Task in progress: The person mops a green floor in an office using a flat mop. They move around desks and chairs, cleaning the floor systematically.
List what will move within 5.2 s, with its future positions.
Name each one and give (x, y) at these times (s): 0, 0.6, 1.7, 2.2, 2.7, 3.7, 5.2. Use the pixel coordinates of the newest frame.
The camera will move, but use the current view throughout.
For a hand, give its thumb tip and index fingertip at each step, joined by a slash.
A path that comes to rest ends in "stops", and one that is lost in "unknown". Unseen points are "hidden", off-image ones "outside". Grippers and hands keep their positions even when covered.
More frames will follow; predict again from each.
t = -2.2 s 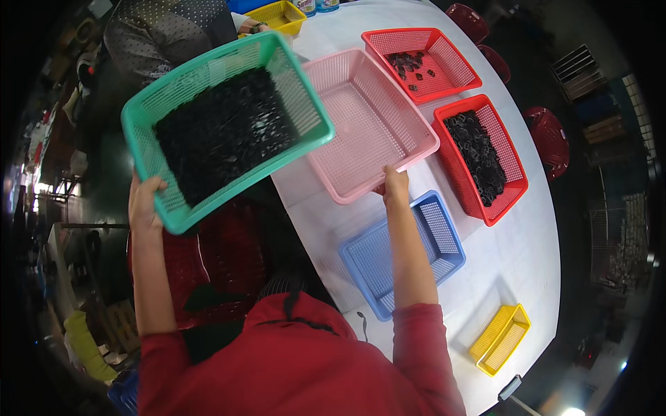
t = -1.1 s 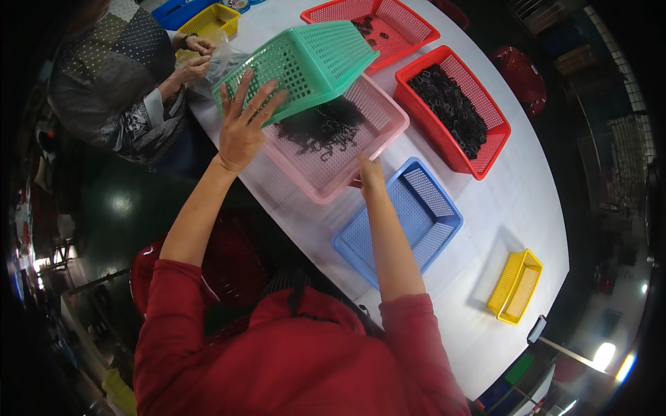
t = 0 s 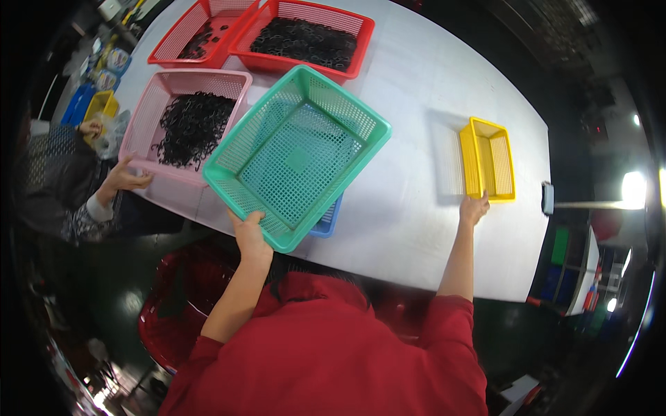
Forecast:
green plastic basket: (298, 156) (298, 150) (398, 292) (436, 392) (487, 406) (536, 378) (588, 321)
blue plastic basket: (325, 216) hidden (469, 339) hidden hidden hidden (585, 317)
small yellow plastic basket: (487, 159) (476, 166) (386, 94) stops
left hand: (261, 211)/(238, 193) (295, 201)/(285, 201) (343, 301)/(350, 282) (462, 375)/(467, 368) (501, 393)/(510, 390) (543, 368)/(547, 366) (572, 321)/(572, 319)
right hand: (467, 197)/(486, 191) (459, 194)/(465, 190) (450, 366)/(446, 355) outside outside (526, 390)/(527, 391) (584, 326)/(583, 325)

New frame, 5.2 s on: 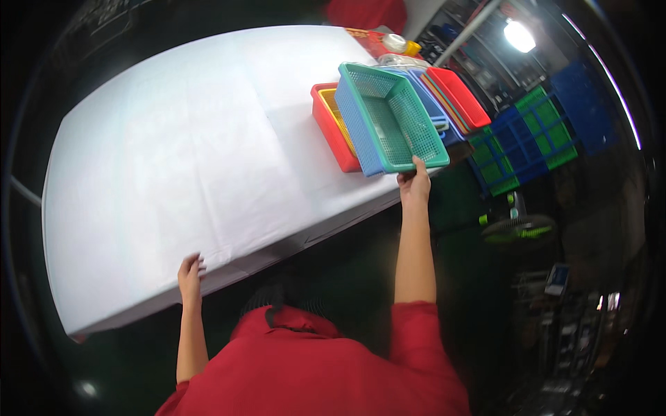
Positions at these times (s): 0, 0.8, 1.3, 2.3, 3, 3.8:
green plastic basket: (393, 118) (336, 114) hidden hidden hidden hidden
left hand: (197, 262)/(198, 254) (254, 289)/(249, 285) (153, 413)/(161, 410) unknown
right hand: (415, 156)/(412, 158) (288, 269)/(299, 262) (185, 381)/(187, 378) (67, 323)/(69, 323) unknown

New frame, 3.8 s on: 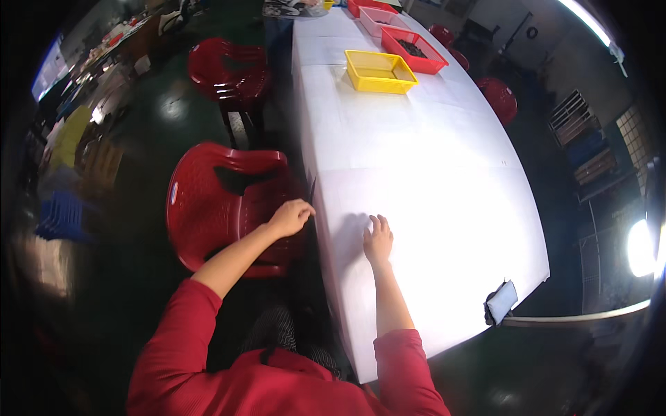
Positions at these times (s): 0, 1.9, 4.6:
small yellow plastic basket: (380, 72) (420, 298) hidden
left hand: (308, 205)/(312, 206) (382, 329)/(386, 320) (557, 148)/(555, 148)
right hand: (367, 230)/(371, 219) outside (604, 144)/(603, 145)

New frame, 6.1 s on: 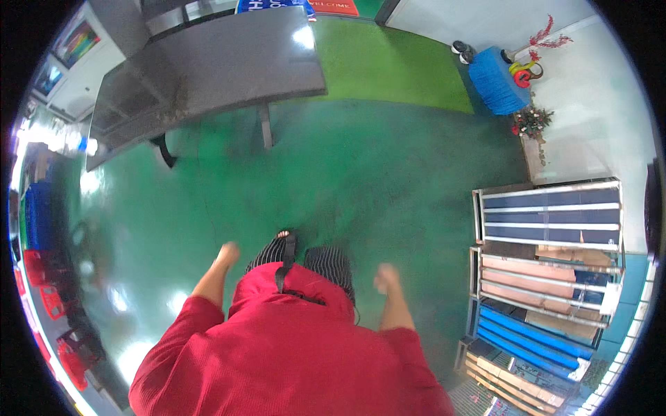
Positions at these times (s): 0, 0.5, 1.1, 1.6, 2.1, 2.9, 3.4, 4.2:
left hand: (238, 253)/(234, 251) (393, 30)/(395, 31) outside outside outside outside outside outside
right hand: (378, 263)/(375, 267) (439, 102)/(441, 106) (425, 49)/(427, 51) outside outside unknown

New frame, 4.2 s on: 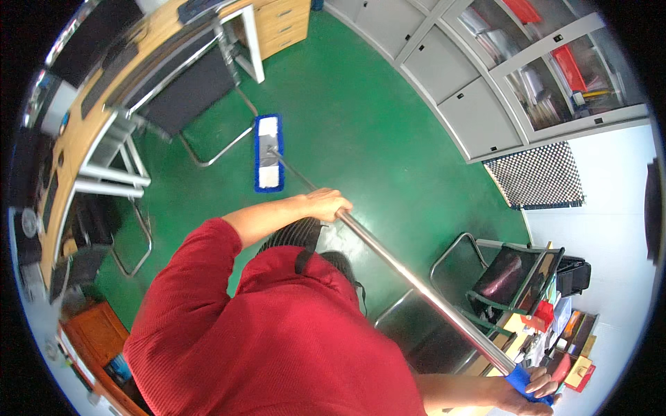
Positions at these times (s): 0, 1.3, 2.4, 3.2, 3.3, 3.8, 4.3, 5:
flat mop with metal handle and blue-white head: (359, 231) (390, 11) (464, 53) (449, 52) (438, 33) outside (494, 89) (555, 204)
left hand: (338, 215)/(346, 214) (372, 27)/(373, 26) (458, 82)/(455, 78) (445, 78)/(446, 76) (430, 59)/(430, 56) (379, 19)/(374, 17) (468, 106)/(459, 102) (532, 220)/(526, 215)
right hand: (553, 411)/(571, 376) (469, 18)/(467, 25) (584, 84)/(585, 79) (590, 94)/(588, 87) (565, 60)/(562, 56) outside (581, 133)/(579, 128) (607, 239)/(614, 240)

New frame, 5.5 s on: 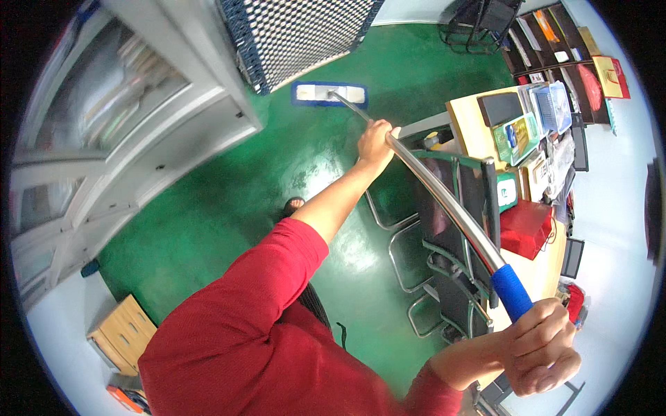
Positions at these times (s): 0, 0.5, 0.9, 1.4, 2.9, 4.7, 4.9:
flat mop with metal handle and blue-white head: (406, 156) (426, 106) (399, 145) (445, 191) (389, 346) (419, 393) (393, 394)
left hand: (399, 131)/(390, 135) (404, 115)/(406, 107) (369, 144)/(368, 138) (418, 177)/(413, 175) (395, 326)/(394, 321) (430, 374)/(431, 371) (406, 391)/(406, 385)
right hand: (544, 369)/(529, 380) (559, 249)/(584, 250) (546, 316)/(563, 319) (552, 369)/(558, 399) outside outside outside

